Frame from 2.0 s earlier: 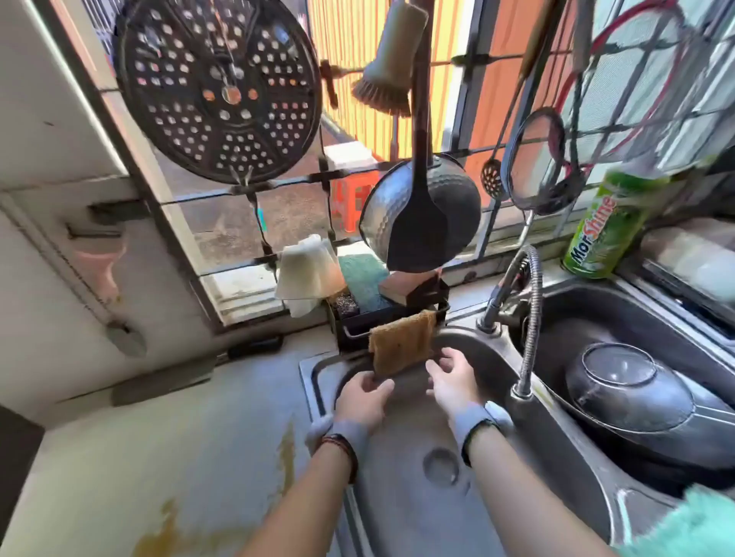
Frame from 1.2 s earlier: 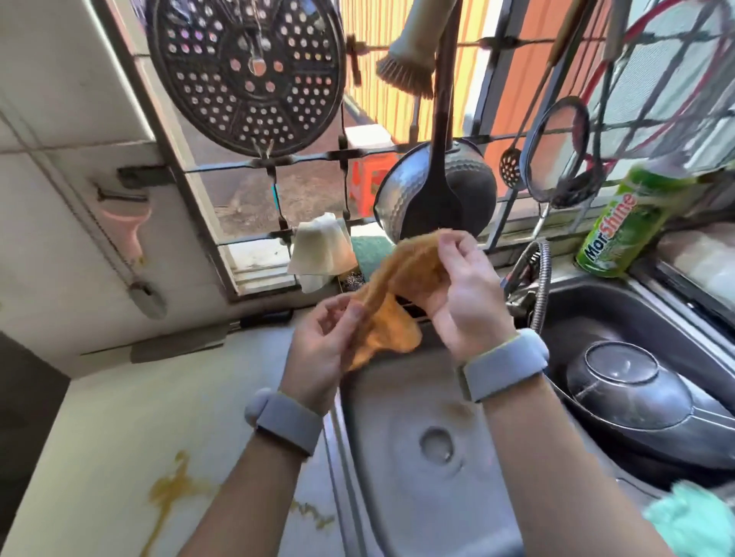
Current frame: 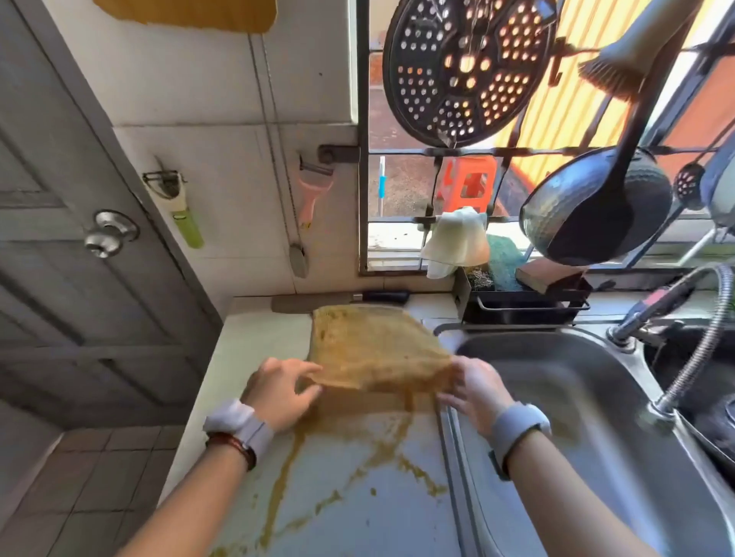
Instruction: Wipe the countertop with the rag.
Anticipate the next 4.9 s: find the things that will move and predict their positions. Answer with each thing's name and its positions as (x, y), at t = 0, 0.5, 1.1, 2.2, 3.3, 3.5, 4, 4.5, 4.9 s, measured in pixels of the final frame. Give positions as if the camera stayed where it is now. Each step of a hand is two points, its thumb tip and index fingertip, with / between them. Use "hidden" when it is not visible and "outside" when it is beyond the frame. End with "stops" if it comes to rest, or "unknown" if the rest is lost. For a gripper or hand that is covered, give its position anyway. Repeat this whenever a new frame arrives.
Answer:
orange-brown rag: (377, 348) (371, 361) (380, 495) (238, 506) (371, 380) (379, 448) outside outside outside
left hand: (319, 385)/(322, 368) (363, 352)/(349, 328) (372, 507)/(378, 457) (232, 481)/(227, 440) (368, 386)/(362, 357) (378, 483)/(374, 429) outside outside outside/(343, 517)
right hand: (446, 360)/(438, 363) (371, 346)/(376, 327) (380, 503)/(392, 457) (227, 483)/(236, 438) (373, 377)/(386, 350) (381, 453)/(397, 420) outside outside outside/(384, 512)

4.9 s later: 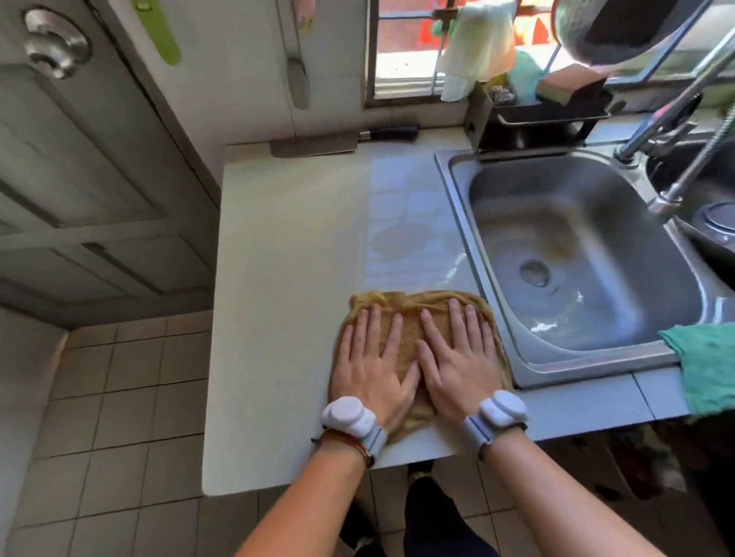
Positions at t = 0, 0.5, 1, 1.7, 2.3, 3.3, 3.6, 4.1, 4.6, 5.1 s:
orange-brown rag: (413, 350) (284, 328) (404, 274) (303, 226) (400, 227) (278, 264) (341, 199) (388, 264) (354, 391) (338, 363)
left hand: (412, 362)/(392, 319) (283, 335)/(261, 303) (394, 272)/(385, 246) (302, 222)/(282, 202) (400, 232)/(387, 209) (270, 266)/(258, 241) (340, 195)/(320, 176) (386, 278)/(369, 249) (306, 360)/(291, 331) (273, 292)/(265, 297)
right hand: (422, 344)/(427, 311) (286, 322)/(283, 295) (402, 268)/(415, 245) (307, 215)/(302, 200) (407, 224)/(410, 200) (272, 252)/(271, 227) (345, 184)/(345, 167) (393, 265)/(399, 238) (402, 338)/(399, 306) (422, 272)/(410, 269)

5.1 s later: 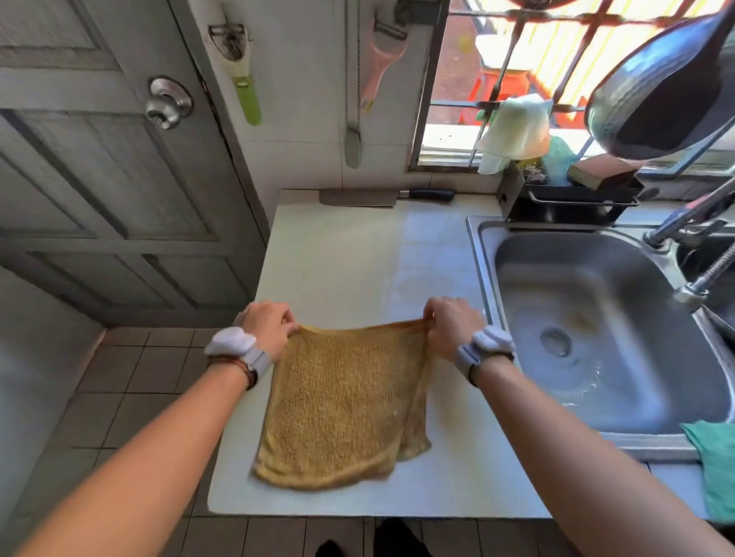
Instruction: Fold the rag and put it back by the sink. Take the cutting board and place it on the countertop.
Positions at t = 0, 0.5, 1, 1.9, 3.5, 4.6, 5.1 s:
orange-brown rag: (348, 402) (369, 199) (357, 417) (352, 384) (594, 196) (588, 224) (588, 224)
left hand: (298, 325)/(290, 328) (276, 207)/(274, 206) (250, 493)/(259, 493) (447, 470)/(441, 442) (578, 202)/(577, 183) unknown
right hand: (438, 325)/(427, 321) (469, 203)/(461, 198) (473, 509)/(457, 511) (467, 394)/(441, 374) (591, 218)/(588, 198) unknown

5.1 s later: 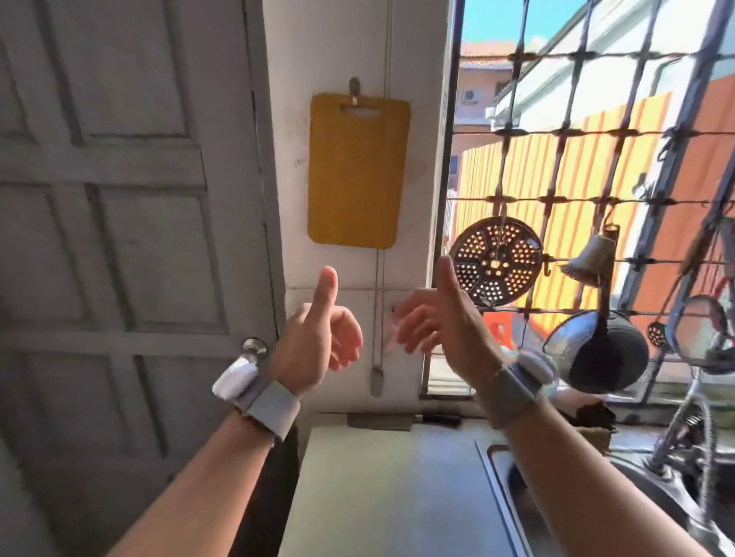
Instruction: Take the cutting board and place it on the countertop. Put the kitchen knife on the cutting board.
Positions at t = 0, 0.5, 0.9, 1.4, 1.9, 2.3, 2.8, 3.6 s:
yellow cutting board: (356, 172) (356, 172) (356, 172) (361, 153) (376, 497) outside outside outside
black-handled kitchen knife: (403, 420) (403, 420) (403, 420) (403, 420) (403, 420) (403, 420) (403, 420) (420, 465)
left hand: (322, 271)/(356, 348) (340, 212)/(330, 221) (342, 146)/(312, 114) (344, 80)/(317, 62) (314, 479)/(287, 489) outside outside/(368, 545) outside/(366, 551)
right hand: (443, 258)/(396, 322) (384, 247)/(384, 256) (388, 240)/(384, 246) (395, 221)/(404, 222) (446, 471)/(454, 459) (458, 545)/(469, 529) (443, 468)/(444, 452) (450, 498)/(461, 498)

